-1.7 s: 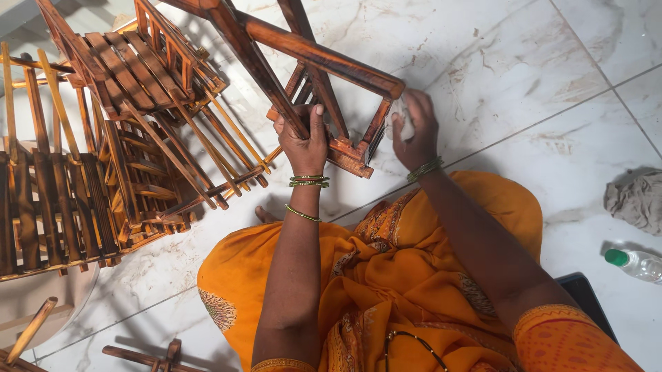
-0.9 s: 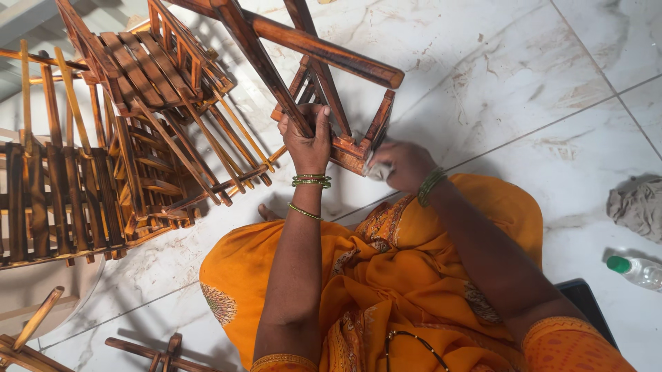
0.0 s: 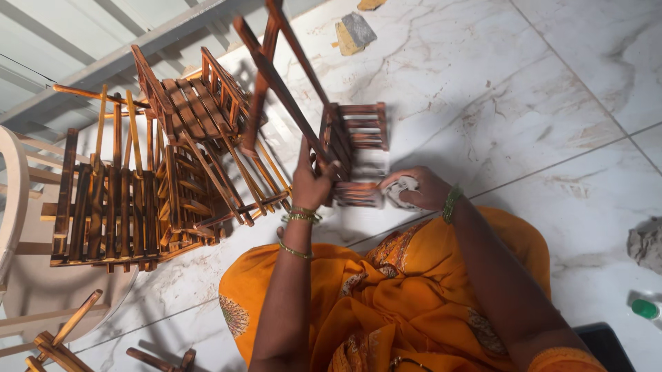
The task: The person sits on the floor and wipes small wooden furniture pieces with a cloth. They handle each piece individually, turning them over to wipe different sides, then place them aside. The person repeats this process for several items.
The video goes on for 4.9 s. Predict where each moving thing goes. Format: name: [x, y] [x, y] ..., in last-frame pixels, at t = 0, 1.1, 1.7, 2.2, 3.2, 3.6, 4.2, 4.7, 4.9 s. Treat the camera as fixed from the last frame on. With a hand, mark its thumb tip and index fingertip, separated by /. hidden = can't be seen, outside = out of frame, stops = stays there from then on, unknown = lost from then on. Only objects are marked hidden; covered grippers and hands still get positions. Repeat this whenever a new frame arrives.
dark wooden miniature cart: [329, 134] [347, 153] [356, 156] [353, 148] [354, 151] [357, 150] [358, 150] [363, 142] [368, 139]
small grey wiping cloth: [401, 190] [350, 216] [358, 221] [354, 201] [375, 184] [368, 190] [353, 202] [384, 225] [415, 200]
left hand: [338, 163]/[306, 133] [338, 163]/[330, 134] [353, 163]/[340, 136] [344, 155]/[337, 137] [345, 155]/[332, 142] [345, 154]/[332, 139] [346, 154]/[334, 140] [357, 147]/[339, 130] [356, 157]/[313, 119]
right hand: [403, 197]/[386, 186] [347, 218]/[337, 202] [369, 221]/[350, 207] [358, 193]/[349, 187] [374, 181]/[382, 172] [360, 191]/[368, 175] [350, 209]/[346, 201] [380, 221]/[376, 213] [407, 202]/[407, 195]

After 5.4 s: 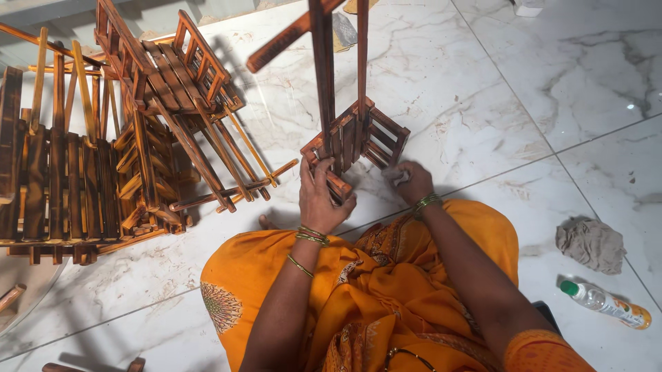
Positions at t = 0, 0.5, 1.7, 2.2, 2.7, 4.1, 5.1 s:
dark wooden miniature cart: [348, 126] [334, 123] [335, 125] [313, 140] [288, 147] [283, 154] [327, 136]
small grey wiping cloth: [398, 177] [383, 197] [413, 176] [370, 175] [346, 180] [343, 197] [391, 175]
left hand: [352, 198]/[329, 159] [326, 184]/[310, 152] [318, 190]/[310, 161] [281, 198]/[266, 168] [258, 207]/[262, 190] [254, 207]/[251, 179] [302, 192]/[301, 174]
right hand: [399, 167]/[397, 162] [385, 199]/[386, 189] [413, 176]/[415, 166] [359, 182]/[371, 179] [344, 192]/[349, 179] [338, 201]/[339, 193] [386, 179]/[385, 165]

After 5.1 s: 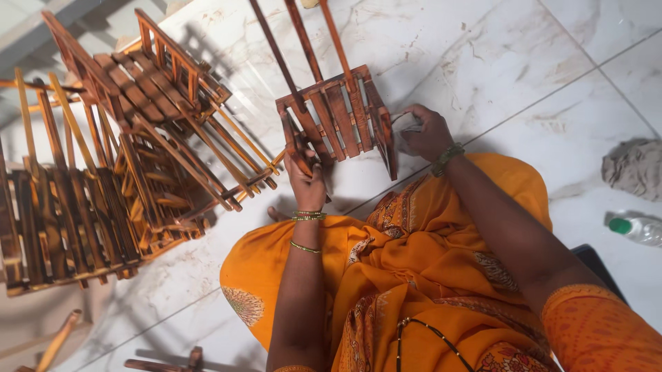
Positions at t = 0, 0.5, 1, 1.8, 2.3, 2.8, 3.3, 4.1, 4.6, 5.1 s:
dark wooden miniature cart: [329, 101] [335, 98] [348, 118] [358, 103] [361, 105] [396, 76] [527, 36] [577, 45] [585, 25] [603, 46]
reddish-brown wooden miniature cart: [147, 95] [147, 95] [147, 95] [147, 95] [147, 95] [147, 95] [150, 94] [142, 93] [198, 47] [322, 36]
small grey wiping cloth: [405, 128] [415, 130] [410, 113] [350, 158] [343, 140] [389, 94] [538, 47] [567, 45] [590, 44] [430, 119]
left hand: [316, 166]/[310, 148] [330, 164]/[321, 143] [337, 158]/[315, 134] [320, 148]/[338, 143] [325, 153]/[337, 142] [315, 144]/[307, 141] [250, 154]/[215, 152] [231, 154]/[228, 148] [273, 140]/[265, 129] [341, 144]/[341, 132]
right hand: [401, 134]/[398, 118] [393, 145]/[415, 116] [394, 128]/[403, 118] [356, 161]/[350, 152] [355, 143]/[340, 134] [380, 103]/[390, 73] [530, 60]/[545, 32] [564, 60]/[577, 35] [569, 61]/[576, 42] [427, 127]/[429, 110]

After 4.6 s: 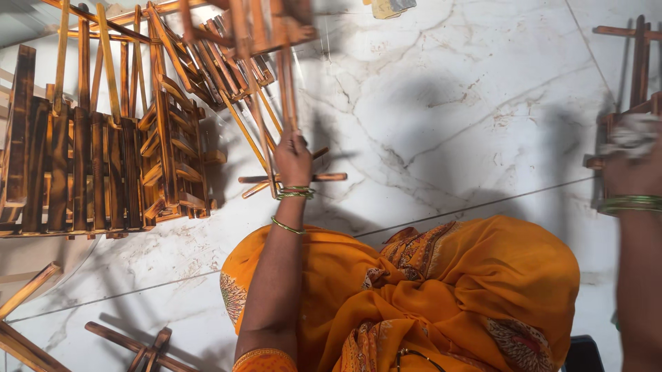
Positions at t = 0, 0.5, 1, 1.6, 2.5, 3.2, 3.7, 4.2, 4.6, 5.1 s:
dark wooden miniature cart: [639, 119] [654, 144] stops
reddish-brown wooden miniature cart: [264, 26] [401, 56] [396, 93] [400, 91] [407, 91] [406, 91] [413, 75] [419, 84] [406, 113] [398, 123]
small grey wiping cloth: [633, 136] [460, 162] [439, 165] [438, 161] [409, 180] [405, 192] [388, 185] [367, 179] [335, 204] [382, 131]
left hand: [297, 134]/[292, 121] [363, 159]/[366, 147] [374, 177]/[373, 167] [385, 188]/[391, 170] [375, 238]/[375, 230] [367, 223]/[360, 203] [363, 181]/[353, 163] [322, 159]/[329, 149] [279, 164]/[296, 155] [268, 164]/[289, 155]
right hand: [608, 146]/[621, 130] [454, 168]/[462, 153] [441, 177]/[439, 156] [437, 176]/[440, 157] [425, 189]/[410, 175] [413, 214]/[402, 197] [392, 195]/[384, 176] [368, 199]/[364, 180] [345, 223]/[331, 207] [385, 134]/[376, 129]

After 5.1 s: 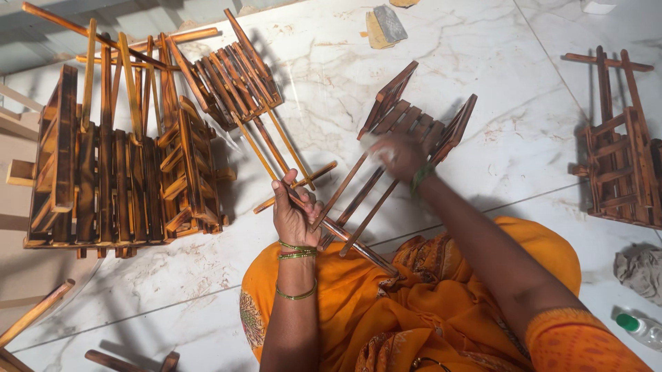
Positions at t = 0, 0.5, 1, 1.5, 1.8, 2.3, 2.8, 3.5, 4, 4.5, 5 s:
small grey wiping cloth: [379, 151] [328, 217] [404, 157] [388, 176] [384, 150] [368, 187] [383, 158] [415, 198] [392, 180] [387, 182] [370, 231]
right hand: [381, 154]/[373, 149] [346, 232]/[333, 227] [415, 171]/[403, 159] [395, 185]/[382, 180] [398, 159]/[387, 149] [362, 198]/[356, 190] [383, 168]/[377, 161] [424, 192]/[416, 179] [395, 172]/[393, 172] [391, 182]/[386, 184] [362, 218]/[359, 224]

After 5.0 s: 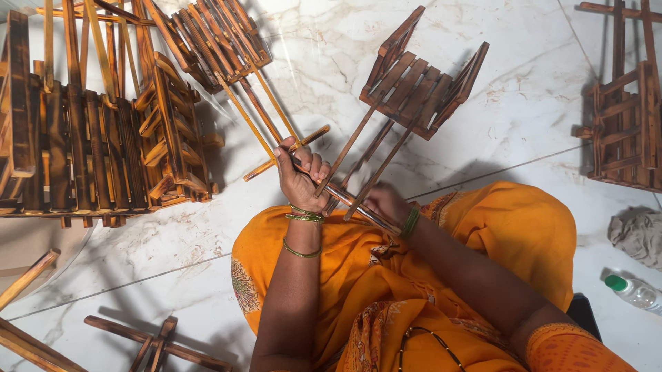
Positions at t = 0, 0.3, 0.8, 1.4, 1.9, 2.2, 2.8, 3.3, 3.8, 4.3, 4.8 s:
small grey wiping cloth: [366, 198] [365, 188] [389, 190] [364, 206] [348, 230] [357, 212] [368, 231] [362, 230] [369, 231] [375, 220] [371, 218]
right hand: [357, 185]/[354, 191] [369, 176]/[369, 176] [397, 194]/[386, 183] [367, 228]/[368, 214] [379, 221]/[369, 207] [375, 220]/[373, 200] [377, 233]/[377, 216] [376, 229]/[376, 186] [383, 230]/[375, 196] [378, 221]/[382, 176] [370, 216]/[370, 168]

